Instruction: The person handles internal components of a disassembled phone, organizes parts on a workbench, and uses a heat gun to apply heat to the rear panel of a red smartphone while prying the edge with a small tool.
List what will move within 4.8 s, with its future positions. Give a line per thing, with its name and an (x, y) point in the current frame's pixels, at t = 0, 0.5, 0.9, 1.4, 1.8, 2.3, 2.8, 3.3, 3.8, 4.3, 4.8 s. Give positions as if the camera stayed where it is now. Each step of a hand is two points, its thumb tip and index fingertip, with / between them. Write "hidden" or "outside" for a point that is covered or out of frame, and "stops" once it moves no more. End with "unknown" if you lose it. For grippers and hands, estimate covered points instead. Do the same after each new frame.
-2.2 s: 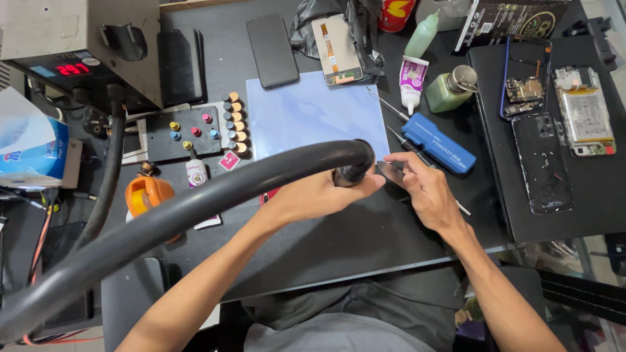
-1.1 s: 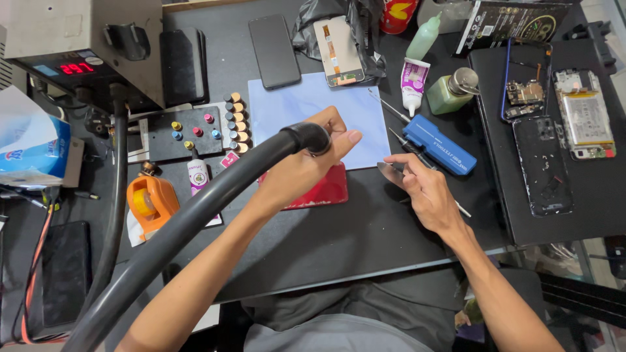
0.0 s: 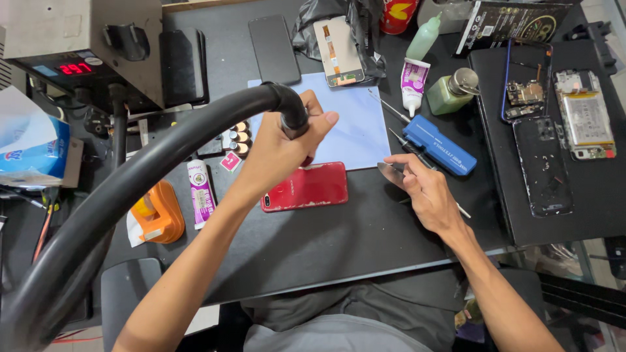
black heat gun handpiece with hose: (294, 119) (317, 147) (343, 167) (344, 180) (343, 187) (346, 176) (319, 153) (307, 136) (297, 123) (319, 148) (347, 176)
left hand: (333, 117)/(313, 135) (358, 141)/(341, 156) (387, 172)/(365, 183) (381, 205)/(342, 199) (367, 221)/(336, 206) (387, 195)/(358, 192) (366, 151)/(342, 161) (352, 136)/(323, 152) (338, 128)/(311, 142) (363, 143)/(343, 160) (388, 183)/(361, 194)

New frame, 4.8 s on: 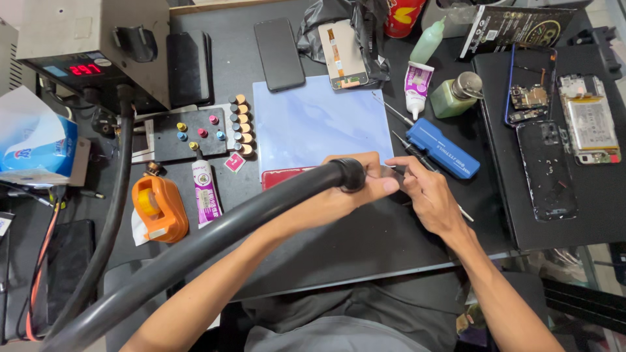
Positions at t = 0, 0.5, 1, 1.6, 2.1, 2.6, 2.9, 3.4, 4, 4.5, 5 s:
black heat gun handpiece with hose: (350, 176) (350, 189) (331, 184) (341, 191) (337, 170) (291, 153) (190, 133) (95, 36) (126, 47) (135, 50) (135, 50)
thin metal pry tool: (397, 175) (391, 174) (387, 169) (386, 167) (388, 165) (384, 168) (376, 170) (365, 171) (359, 172) (359, 172) (379, 144)
left hand: (392, 184)/(364, 194) (384, 207)/(353, 206) (361, 206)/(323, 205) (379, 203)/(352, 206) (378, 171)/(357, 177) (336, 148)/(313, 160) (237, 115)/(222, 126) (78, 25)/(87, 29) (145, 63)/(110, 49) (207, 94)/(199, 89) (332, 177)/(323, 160)
right hand: (407, 177)/(392, 162) (405, 174)/(389, 160) (400, 169)/(383, 153) (397, 170)/(383, 153) (395, 166)/(382, 153) (397, 166)/(381, 155) (389, 171)/(374, 158) (375, 168)/(361, 157) (369, 169)/(357, 156) (370, 169)/(357, 156) (383, 150)/(380, 161)

